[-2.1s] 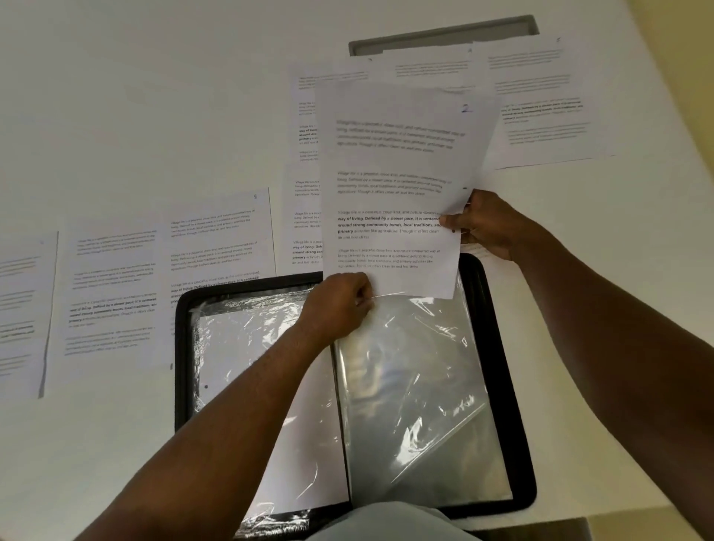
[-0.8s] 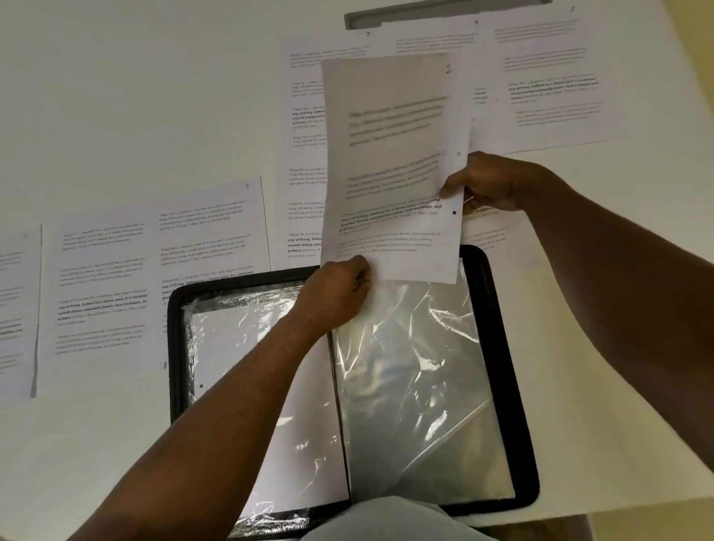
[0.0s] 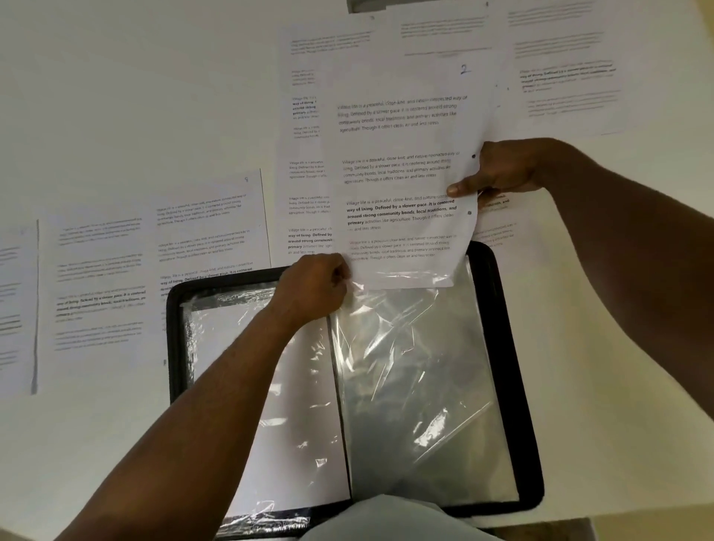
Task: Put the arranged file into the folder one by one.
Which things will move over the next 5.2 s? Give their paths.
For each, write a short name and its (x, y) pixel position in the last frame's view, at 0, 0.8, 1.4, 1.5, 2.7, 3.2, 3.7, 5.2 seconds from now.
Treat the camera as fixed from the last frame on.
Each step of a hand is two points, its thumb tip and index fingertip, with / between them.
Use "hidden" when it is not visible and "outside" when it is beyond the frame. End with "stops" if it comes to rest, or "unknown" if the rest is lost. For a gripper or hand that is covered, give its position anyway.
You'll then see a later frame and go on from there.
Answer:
printed sheet numbered 2: (404, 178) (389, 226) (386, 222) (385, 232) (397, 265) (403, 321) (409, 344) (375, 361)
left hand: (342, 282)/(347, 273) (336, 274)/(345, 270) (341, 270)/(346, 276) (343, 270)/(344, 274) (389, 266)/(396, 266) (388, 267)/(395, 267) (391, 268)/(396, 269) (335, 382)/(342, 338)
right hand: (454, 197)/(433, 180) (428, 202)/(420, 201) (430, 180)/(421, 178) (425, 195)/(416, 192) (426, 226)/(420, 222) (429, 244)/(425, 234) (400, 260)/(406, 262) (355, 370)/(345, 356)

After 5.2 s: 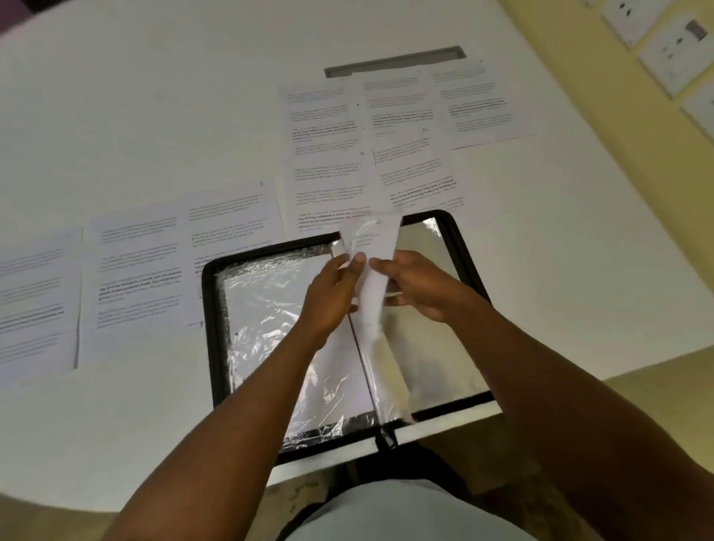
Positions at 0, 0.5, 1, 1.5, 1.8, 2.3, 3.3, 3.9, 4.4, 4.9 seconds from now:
printed sheet numbered 2: (376, 312) (293, 339) (299, 340) (287, 353) stops
printed sheet numbered 3: (321, 120) (321, 120) (321, 120) (321, 120) (321, 120) (322, 119) (303, 7) (362, 143) (439, 152) (448, 139)
black zip folder with clear plastic sleeves: (357, 332) (359, 330) (361, 330) (345, 346) stops
left hand: (363, 252)/(357, 255) (243, 331)/(241, 335) (250, 327)/(237, 313) (317, 193)/(298, 187) (311, 145)/(285, 144) (318, 132)/(278, 127) (267, 10)/(264, 6) (316, 155)/(312, 150) (369, 247)/(358, 227) (368, 244)/(365, 230)
right hand: (371, 261)/(361, 262) (270, 332)/(276, 315) (347, 343)/(357, 311) (389, 209)/(397, 198) (379, 148)/(386, 139) (357, 124)/(374, 110) (344, 43)/(353, 48) (405, 113)/(406, 114) (483, 132)/(483, 133) (487, 131)/(488, 129)

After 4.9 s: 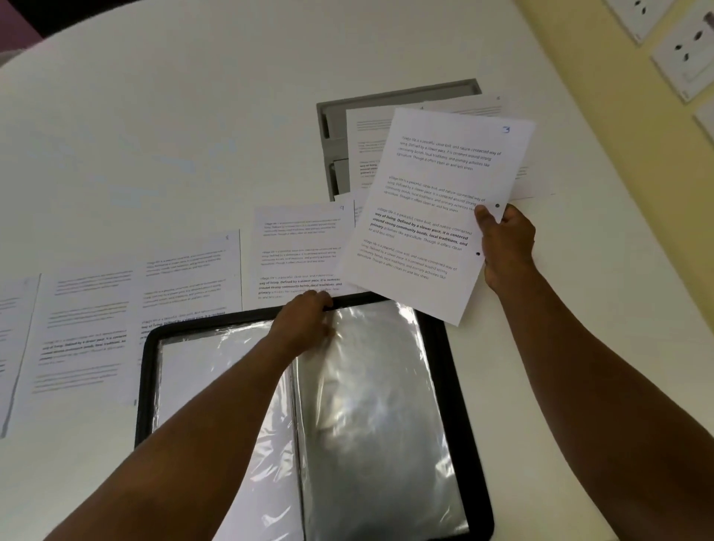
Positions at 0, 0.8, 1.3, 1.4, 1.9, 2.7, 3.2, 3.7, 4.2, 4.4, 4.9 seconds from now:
printed sheet numbered 3: (433, 210) (445, 206) (449, 201) (449, 200) (443, 195) (350, 193) (354, 229) (347, 235) (329, 264) (336, 249) (332, 241)
left hand: (330, 324)/(330, 305) (339, 324)/(336, 316) (336, 317)/(337, 316) (335, 315)/(337, 316) (341, 320)/(340, 318) (340, 324)/(346, 324) (321, 325)/(327, 311) (306, 319)/(313, 305) (304, 312)/(311, 300) (308, 318)/(320, 307) (369, 323)/(365, 325)
right hand: (478, 208)/(480, 205) (488, 209)/(488, 207) (492, 204)/(494, 205) (491, 204)/(493, 203) (487, 199)/(488, 198) (384, 210)/(384, 202) (389, 220)/(387, 211) (382, 222)/(379, 217) (358, 240)/(355, 236) (366, 233)/(364, 227) (366, 227)/(364, 221)

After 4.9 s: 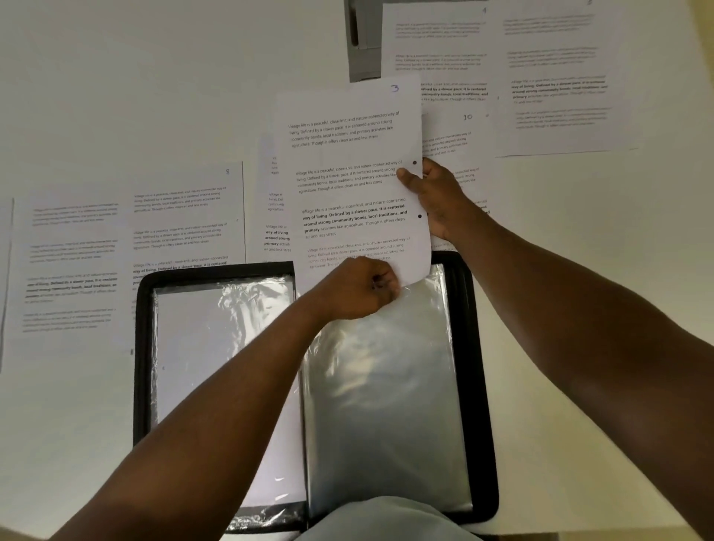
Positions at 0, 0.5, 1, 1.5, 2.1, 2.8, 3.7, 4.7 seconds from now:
printed sheet numbered 3: (354, 187) (353, 185) (363, 198) (361, 219) (367, 229) (365, 260) (376, 353) (382, 382)
left hand: (392, 292)/(386, 294) (421, 279)/(430, 278) (418, 271)/(425, 267) (357, 278)/(359, 277) (328, 280)/(331, 277) (328, 279)/(332, 278) (327, 277)/(334, 276) (328, 287)/(333, 273)
right hand: (397, 174)/(396, 166) (395, 163)/(393, 159) (403, 211)/(397, 196) (406, 207)/(400, 204) (419, 231)/(402, 222) (402, 222)/(396, 217) (385, 253)/(387, 254) (420, 302)/(435, 301)

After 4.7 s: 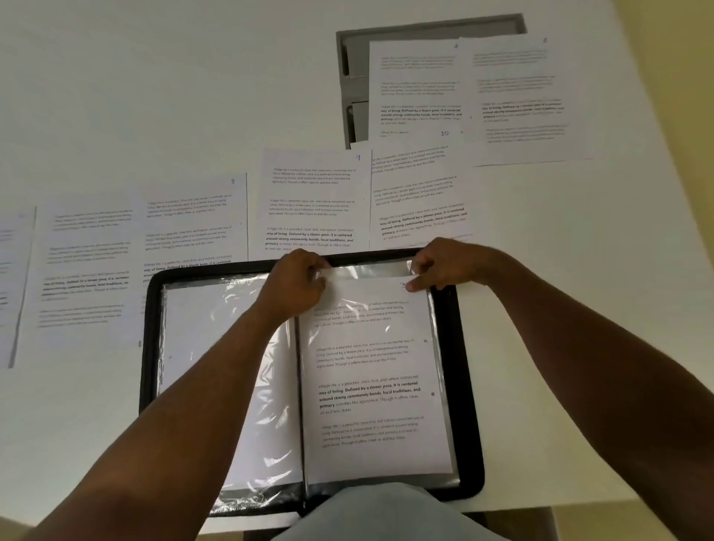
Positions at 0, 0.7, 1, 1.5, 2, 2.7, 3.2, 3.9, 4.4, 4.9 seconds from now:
printed sheet numbered 3: (375, 377) (345, 372) (301, 371) (249, 361) (239, 375) stops
printed sheet numbered 4: (419, 95) (419, 95) (419, 95) (419, 95) (419, 95) (419, 95) (418, 92) outside (370, 72) (421, 237)
black zip folder with clear plastic sleeves: (301, 377) (308, 377) (308, 383) (317, 366) (295, 364) stops
left hand: (323, 280)/(327, 267) (363, 358)/(357, 338) (251, 373)/(258, 361) (164, 378)/(156, 385) (250, 329)/(231, 302) (388, 133)/(362, 123) (417, 98)/(374, 91) outside (304, 58)/(308, 56) (311, 270)/(313, 271)
right hand: (406, 289)/(419, 288) (382, 316)/(344, 336) (309, 354)/(275, 356) (340, 375)/(365, 339) (383, 335)/(405, 310) (464, 148)/(479, 140) (450, 121)/(461, 109) (448, 116)/(458, 110) (445, 61)/(440, 78) (471, 232)/(476, 221)

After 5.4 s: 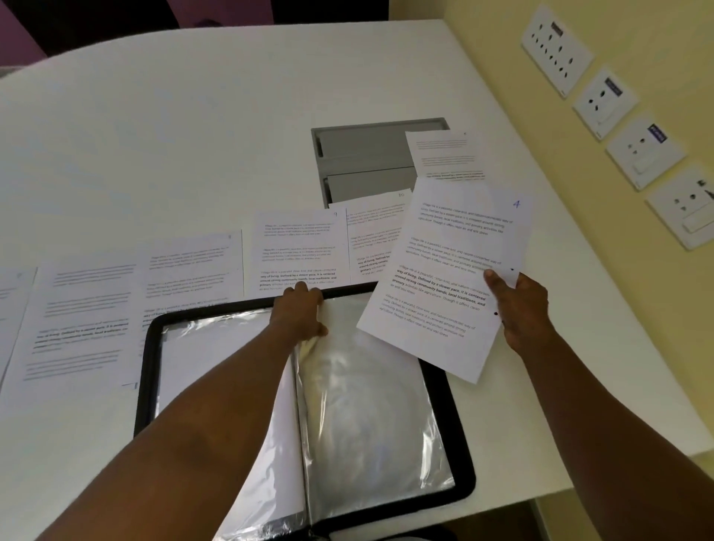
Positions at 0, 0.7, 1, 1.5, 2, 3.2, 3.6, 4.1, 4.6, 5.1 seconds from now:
printed sheet numbered 4: (446, 273) (451, 241) (454, 221) (410, 192) (402, 175) (345, 203) (349, 198) (352, 225) (335, 233) (337, 225)
left hand: (327, 331)/(318, 298) (331, 301)/(332, 298) (325, 301)/(328, 300) (339, 317)/(336, 317) (346, 306)/(342, 304) (350, 312)/(353, 313) (352, 308)/(355, 308) (349, 305)/(346, 303) (317, 300)/(320, 299) (316, 307)/(320, 307)
right hand: (487, 271)/(489, 267) (486, 239)/(486, 236) (481, 222)/(483, 218) (434, 199)/(434, 195) (423, 187)/(426, 182) (371, 214)/(370, 211) (374, 212)/(374, 208) (380, 221)/(378, 218) (364, 224)/(360, 221) (366, 216)/(363, 217)

